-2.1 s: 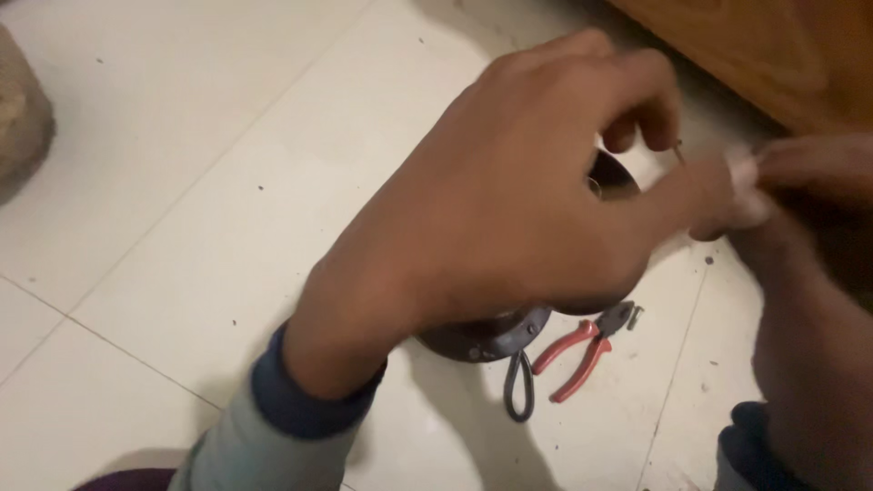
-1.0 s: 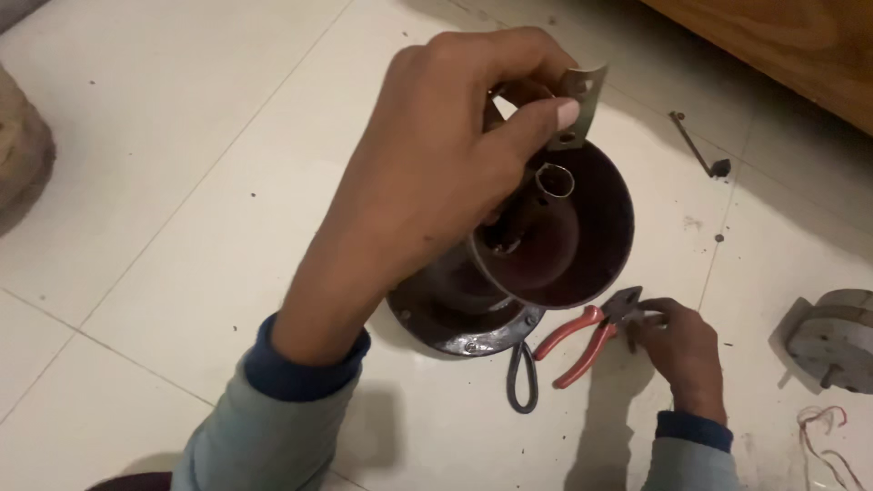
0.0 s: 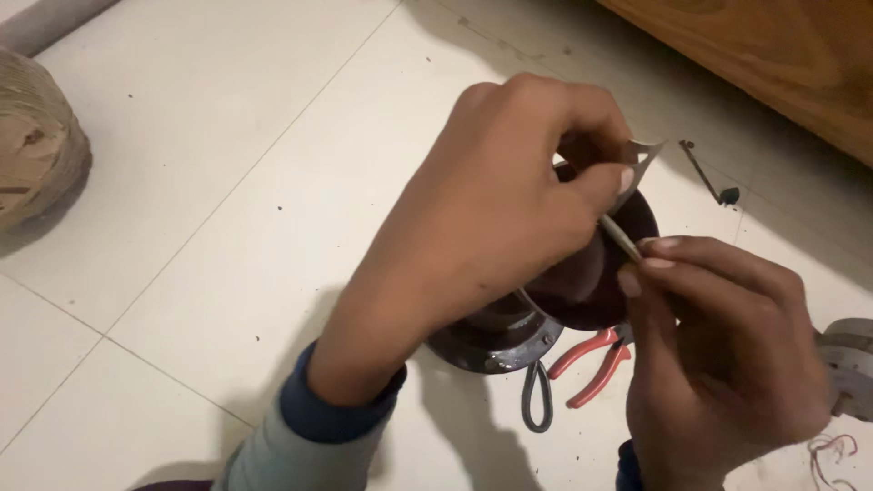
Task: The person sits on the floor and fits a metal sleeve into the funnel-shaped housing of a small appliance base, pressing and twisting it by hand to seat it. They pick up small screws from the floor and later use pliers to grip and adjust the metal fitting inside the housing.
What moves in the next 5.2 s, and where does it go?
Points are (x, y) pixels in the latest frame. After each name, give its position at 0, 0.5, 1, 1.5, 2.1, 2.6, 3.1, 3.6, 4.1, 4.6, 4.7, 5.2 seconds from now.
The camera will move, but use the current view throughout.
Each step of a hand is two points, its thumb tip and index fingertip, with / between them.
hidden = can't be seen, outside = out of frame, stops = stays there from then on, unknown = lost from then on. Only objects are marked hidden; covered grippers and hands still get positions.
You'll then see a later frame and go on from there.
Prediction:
curved metal bracket plate with holes: (641, 169) (658, 242) (623, 276) (595, 270) (569, 263) (557, 264) (557, 264) (534, 264) (547, 246) (514, 248) (507, 251) (452, 244)
curved metal bracket plate with holes: (638, 146) (673, 218) (666, 168) (659, 116) (613, 169) (610, 165) (599, 183) (586, 171) (589, 186) (560, 183) (552, 184) (473, 183)
long silver bolt: hidden (583, 249) (566, 253) (557, 228) (604, 213) (620, 213) (621, 214) (621, 215) (630, 192) (600, 205) (592, 206) (526, 214)
left hand: (611, 174)/(612, 163) (650, 221)/(659, 217) (604, 95)/(651, 51) (628, 120)/(695, 48) (601, 152)/(634, 130) (595, 144)/(632, 123) (580, 167)/(599, 163) (581, 154)/(596, 147) (579, 166)/(598, 159) (549, 167)/(568, 156) (538, 169)/(558, 160) (464, 164)/(479, 173)
right hand: (630, 274)/(658, 269) (613, 256)/(672, 234) (606, 303)/(627, 283) (584, 294)/(606, 276) (573, 285)/(592, 267) (559, 288)/(581, 269) (557, 280)/(574, 262) (549, 281)/(572, 265) (553, 274)/(575, 254) (524, 268)/(538, 248) (520, 267)/(535, 249) (471, 261)/(494, 253)

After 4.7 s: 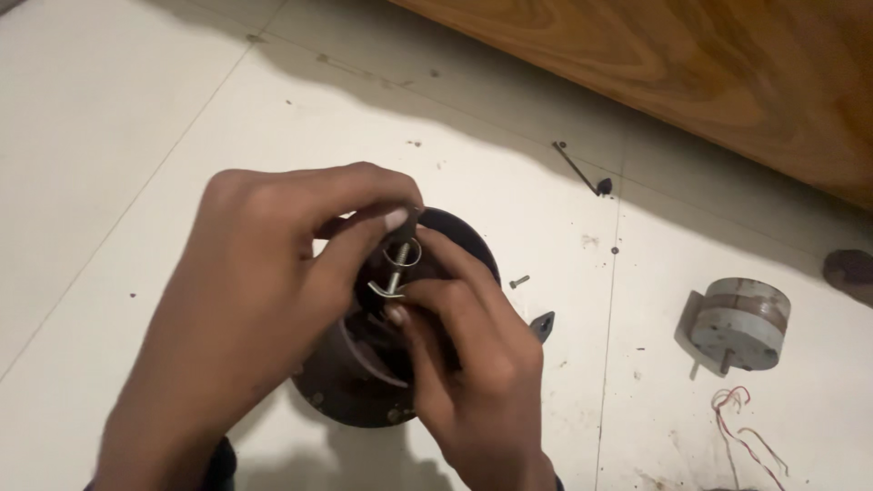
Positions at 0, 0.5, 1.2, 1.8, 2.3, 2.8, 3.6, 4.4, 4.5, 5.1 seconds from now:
curved metal bracket plate with holes: (385, 296) (316, 307) (410, 297) (427, 298) (415, 304) (419, 304) (429, 289) (430, 316) (429, 315) (447, 287)
curved metal bracket plate with holes: (405, 225) (342, 229) (410, 218) (441, 232) (432, 236) (426, 246) (444, 238) (449, 240) (448, 238) (445, 228)
long silver bolt: (397, 270) (346, 280) (413, 273) (422, 274) (419, 277) (417, 280) hidden (431, 299) (432, 297) (449, 268)
left hand: (386, 214)/(408, 199) (325, 213)/(348, 218) (394, 201)/(405, 203) (427, 216)/(440, 218) (417, 219)/(431, 221) (410, 238)/(426, 226) (422, 234)/(438, 227) (422, 241)/(445, 221) (421, 238)/(445, 221) (423, 242)/(426, 250)
right hand: (403, 308)/(412, 289) (344, 319)/(362, 308) (417, 314)/(429, 296) (436, 314)/(443, 293) (427, 320)/(432, 294) (419, 324)/(422, 301) (421, 319)/(444, 277) (439, 326)/(448, 308) (438, 325)/(449, 308) (457, 297)/(465, 278)

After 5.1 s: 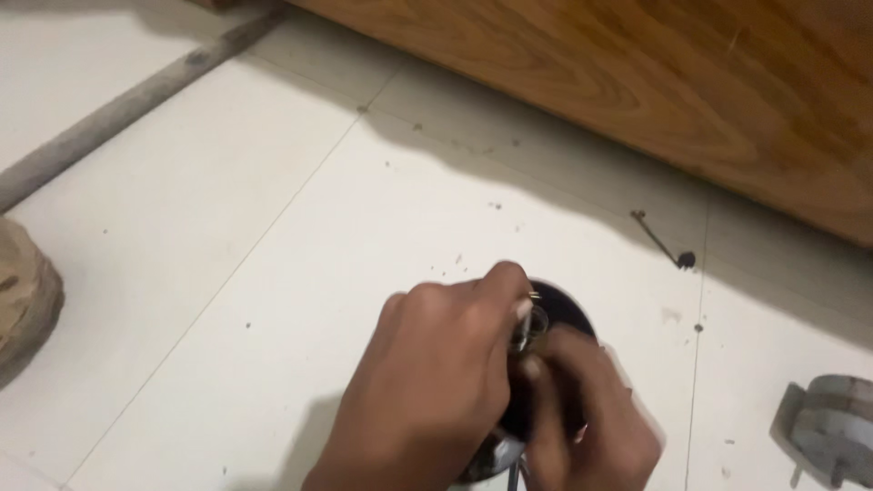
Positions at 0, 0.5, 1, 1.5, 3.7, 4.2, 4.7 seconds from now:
curved metal bracket plate with holes: (532, 297) (534, 318) (537, 320) (539, 331) hidden hidden hidden
left hand: (510, 309)/(511, 316) (514, 313)/(513, 326) (513, 310)/(511, 327) (523, 321)/(525, 331) unknown
right hand: (532, 361)/(542, 343) (536, 361)/(548, 345) (527, 367)/(557, 315) (530, 380)/(548, 335) unknown

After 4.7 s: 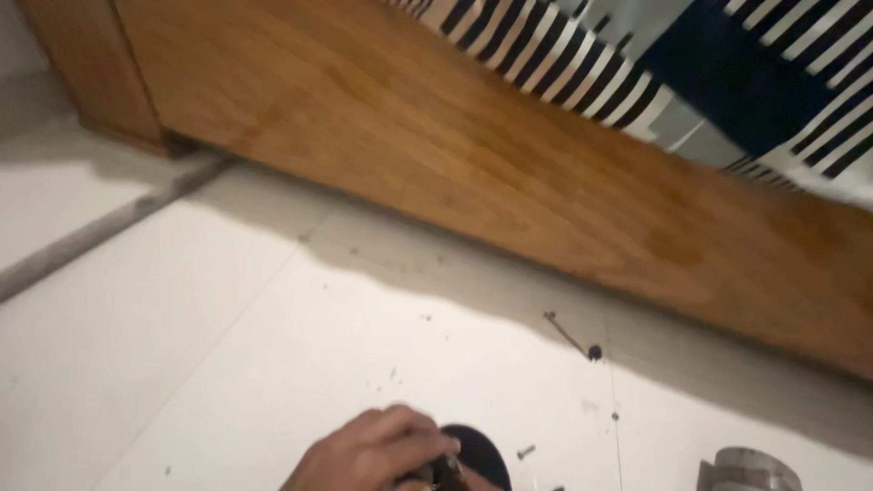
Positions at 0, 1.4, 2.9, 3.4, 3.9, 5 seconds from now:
curved metal bracket plate with holes: hidden (403, 475) hidden outside (423, 485) (428, 475)
curved metal bracket plate with holes: hidden (429, 474) hidden (450, 490) (449, 489) (457, 486)
long silver bolt: hidden (423, 470) hidden outside (436, 487) (444, 480)
left hand: (434, 476)/(452, 445) outside/(386, 463) (457, 486)/(422, 451) outside/(407, 461) outside outside/(411, 461)
right hand: outside/(408, 452) outside/(432, 476) outside/(478, 468) outside/(473, 489) outside/(469, 484) outside/(473, 476)

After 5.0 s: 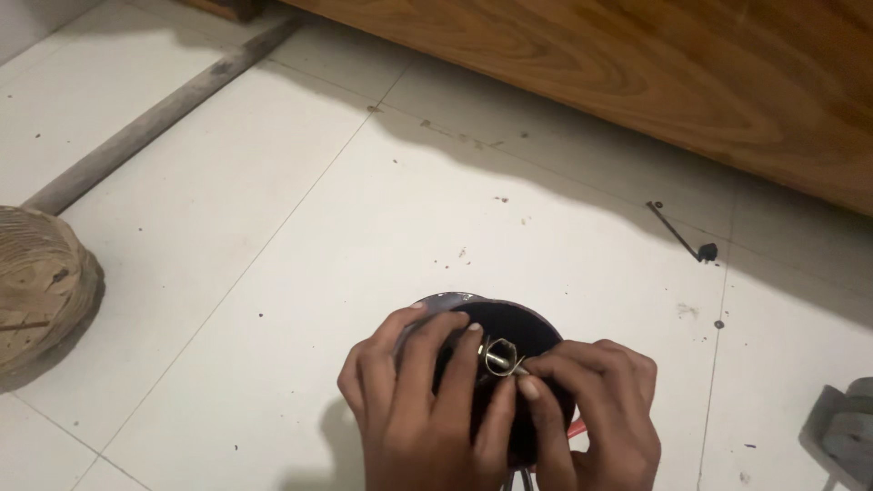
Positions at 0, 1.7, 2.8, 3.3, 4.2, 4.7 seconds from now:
curved metal bracket plate with holes: (486, 355) hidden (475, 287) (448, 285) (514, 324) (515, 327)
curved metal bracket plate with holes: (516, 368) hidden (506, 293) (480, 291) (544, 337) (547, 340)
long silver bolt: (502, 361) hidden (504, 295) (480, 294) (540, 337) (536, 339)
small metal nut: hidden hidden hidden hidden (598, 347) (562, 347)
left hand: (501, 380)/(469, 339) (507, 355)/(485, 321) (496, 315)/(470, 282) (479, 312)/(456, 281) (531, 351)/(499, 308) (535, 354)/(499, 315)

